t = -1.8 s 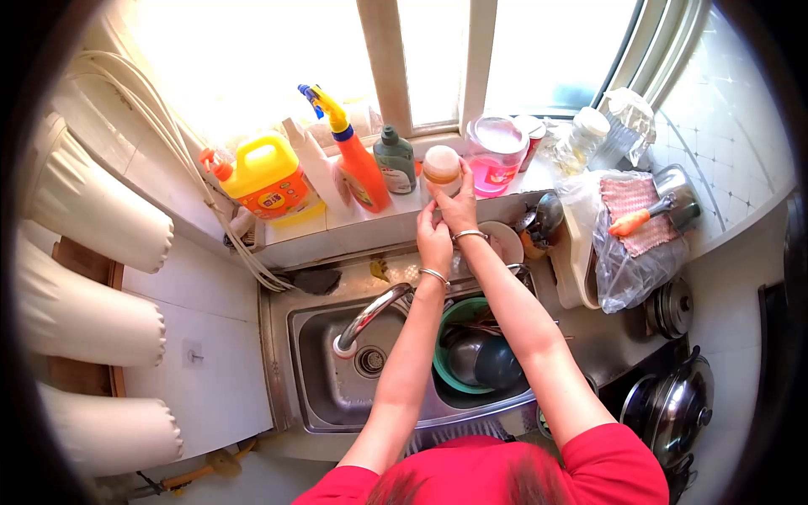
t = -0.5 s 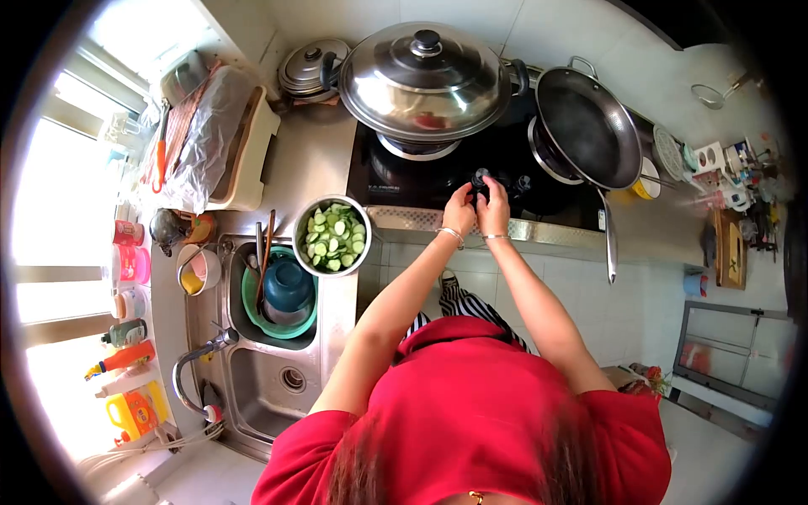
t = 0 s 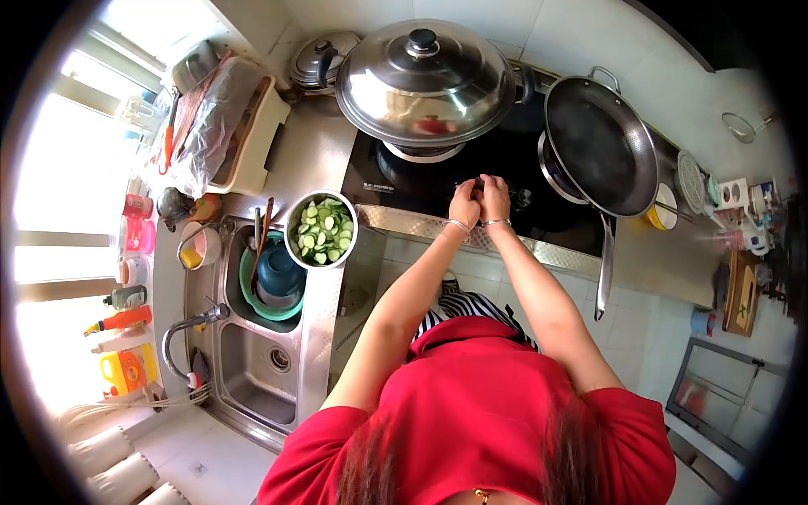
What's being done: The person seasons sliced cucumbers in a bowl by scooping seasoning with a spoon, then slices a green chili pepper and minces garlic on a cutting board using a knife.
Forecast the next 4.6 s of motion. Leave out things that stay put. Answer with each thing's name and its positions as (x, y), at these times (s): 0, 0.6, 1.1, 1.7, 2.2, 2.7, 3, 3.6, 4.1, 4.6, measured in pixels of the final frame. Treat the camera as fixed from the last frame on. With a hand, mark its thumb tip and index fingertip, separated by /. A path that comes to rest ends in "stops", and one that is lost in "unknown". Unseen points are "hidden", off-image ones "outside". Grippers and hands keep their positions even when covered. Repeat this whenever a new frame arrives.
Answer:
steel bowl of sliced cucumbers: (321, 230) (321, 230) (320, 231) (301, 305) (254, 388) (259, 397) (251, 402) (250, 408) (252, 409) (253, 403)
left hand: (473, 197)/(474, 181) (465, 195)/(463, 179) (310, 254)/(301, 237) (269, 333)/(267, 323) (250, 425)/(245, 418) (256, 431)/(251, 423) (256, 437)/(252, 427) (257, 436)/(253, 427) (249, 444)/(244, 436) (256, 435)/(251, 426)
right hand: (479, 191)/(483, 175) (468, 191)/(475, 171) (354, 232)/(362, 226) (326, 285)/(329, 282) (245, 361)/(252, 360) (246, 371)/(252, 368) (231, 380)/(238, 379) (226, 393)/(232, 388) (240, 382)/(247, 384) (232, 381)/(240, 378)

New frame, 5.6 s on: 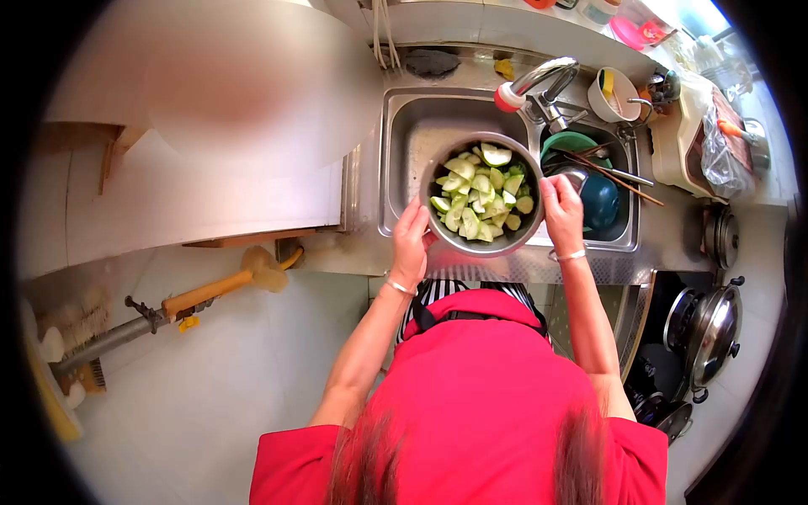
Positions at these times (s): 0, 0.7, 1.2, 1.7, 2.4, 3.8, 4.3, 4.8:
steel bowl of sliced cucumbers: (482, 194) (475, 205) (475, 201) (487, 206) (542, 416) outside outside outside
left hand: (421, 210)/(421, 192) (417, 210)/(421, 195) (419, 207)/(424, 190) (427, 202)/(436, 185) (532, 395)/(542, 384) outside outside outside
right hand: (543, 181)/(542, 190) (529, 191)/(528, 202) (530, 193)/(528, 203) (546, 213)/(543, 224) (551, 435)/(544, 433) outside outside outside

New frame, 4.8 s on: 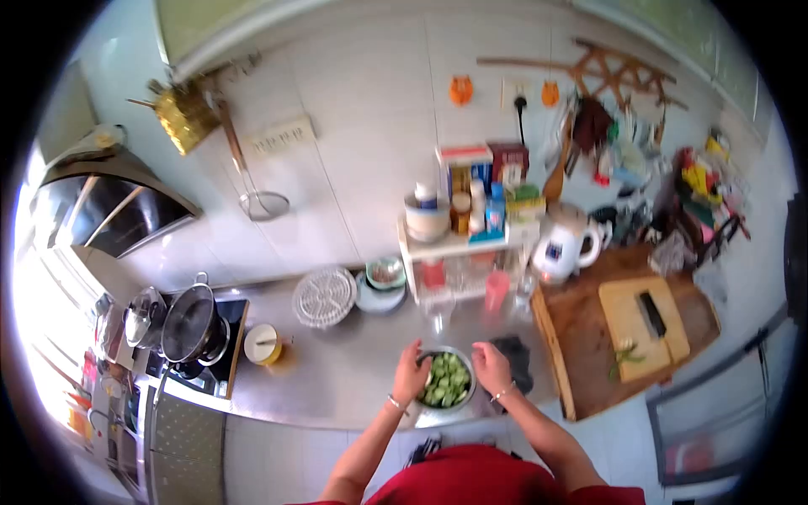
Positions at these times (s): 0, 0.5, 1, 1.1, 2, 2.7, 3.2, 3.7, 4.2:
seasoning jar with pink flip lid: hidden hidden hidden hidden hidden outside outside (347, 261) (365, 391)
green patterned cabinet door: (240, 25) (240, 25) outside outside hidden hidden hidden hidden hidden
left hand: (429, 360)/(418, 341) (534, 86)/(566, 47) outside outside unknown
right hand: (476, 353)/(476, 344) (585, 91)/(587, 46) (554, 11)/outside (569, 7)/outside unknown

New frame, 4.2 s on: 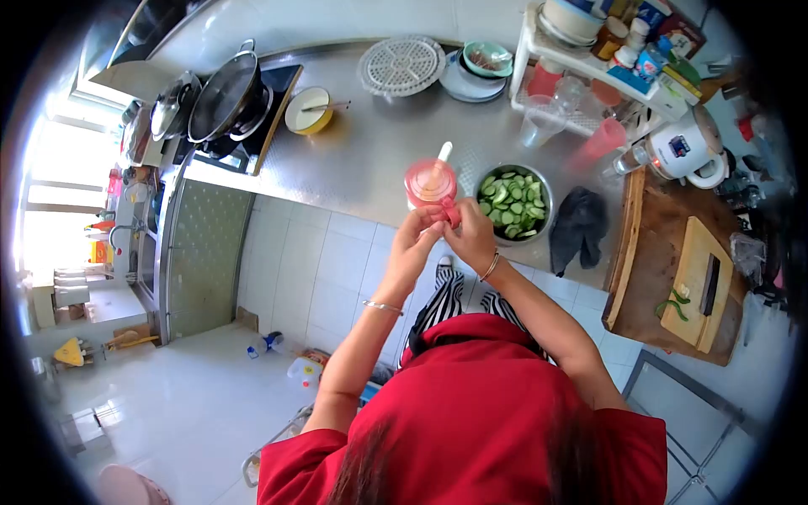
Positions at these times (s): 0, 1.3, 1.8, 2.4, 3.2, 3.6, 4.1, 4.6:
seasoning jar with pink flip lid: (431, 187) (469, 232) (499, 230) (503, 219) (458, 213) (468, 213) stops
cream plastic seasoning spoon: (441, 160) (486, 234) (528, 245) (540, 229) (561, 197) (573, 216) (581, 202) (557, 222)
left hand: (439, 223)/(442, 210) (447, 267)/(455, 255) (481, 265)/(487, 254) (485, 250)/(491, 253) (443, 241)/(452, 237) (452, 240)/(460, 234) stops
right hand: (443, 221)/(452, 212) (488, 239)/(488, 223) (529, 246)/(527, 237) (561, 225)/(552, 224) (575, 194)/(570, 194) (587, 211)/(581, 212) (592, 198)/(588, 197) (567, 216)/(563, 215)

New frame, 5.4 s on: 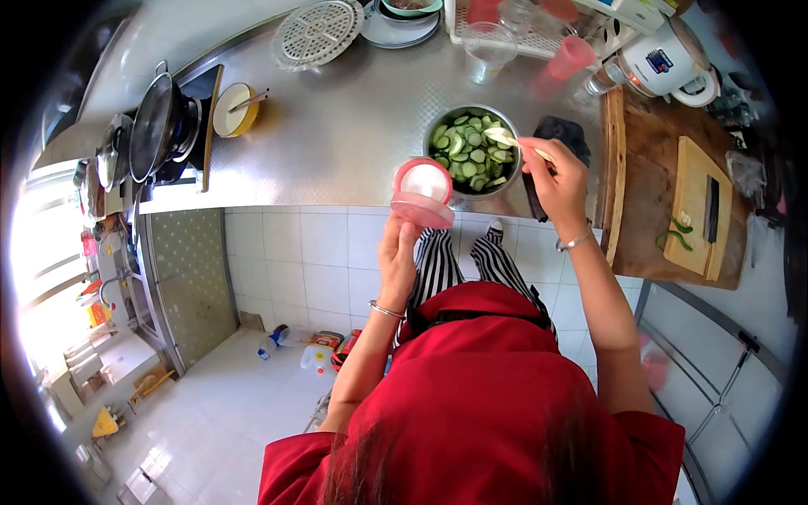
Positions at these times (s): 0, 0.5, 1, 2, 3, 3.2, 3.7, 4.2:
seasoning jar with pink flip lid: (423, 186) (434, 185) (438, 175) (402, 153) (413, 80) (415, 70) stops
cream plastic seasoning spoon: (518, 144) (459, 200) (521, 169) (428, 138) (434, 64) (434, 52) stops
left hand: (406, 223)/(418, 213) (412, 226)/(418, 207) (415, 217)/(419, 195) (390, 174)/(406, 175) (358, 25)/outside unknown
right hand: (527, 152)/(522, 142) (467, 204)/(462, 194) (548, 167)/(536, 162) (426, 156)/(427, 111) (404, 40)/(403, 0) unknown

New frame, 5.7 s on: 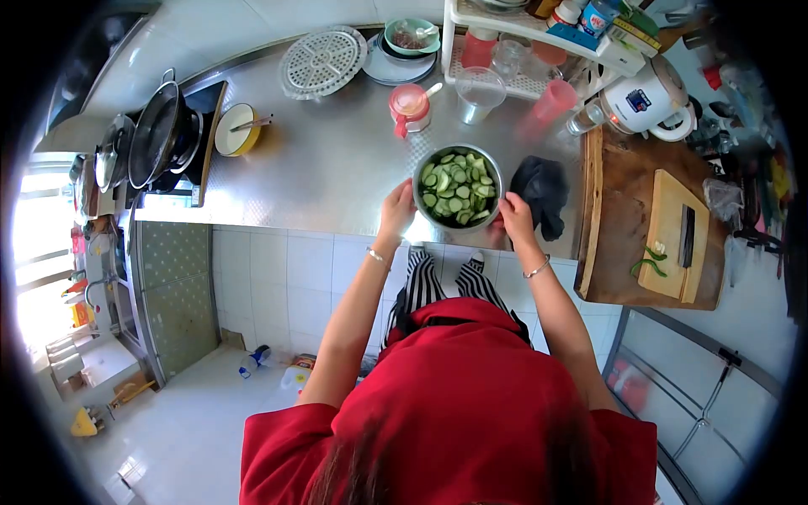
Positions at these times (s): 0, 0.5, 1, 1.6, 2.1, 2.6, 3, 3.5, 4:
steel bowl of sliced cucumbers: (457, 188) (473, 188) (481, 202) (478, 208) (471, 208) (473, 199) (466, 203) (460, 211) (473, 207)
left hand: (414, 184)/(419, 178) (422, 191)/(427, 181) (422, 201)/(426, 187) (424, 206)/(428, 197) (421, 210)/(424, 194) (416, 210)/(422, 197) (409, 209)/(414, 196) (409, 213)/(412, 201) (418, 210)/(422, 199)
right hand: (501, 196)/(497, 193) (524, 200)/(522, 189) (533, 215)/(529, 204) (527, 217)/(525, 209) (522, 218)/(516, 209) (529, 204)/(526, 195) (525, 210)/(520, 200) (513, 213)/(507, 205) (527, 213)/(522, 204)

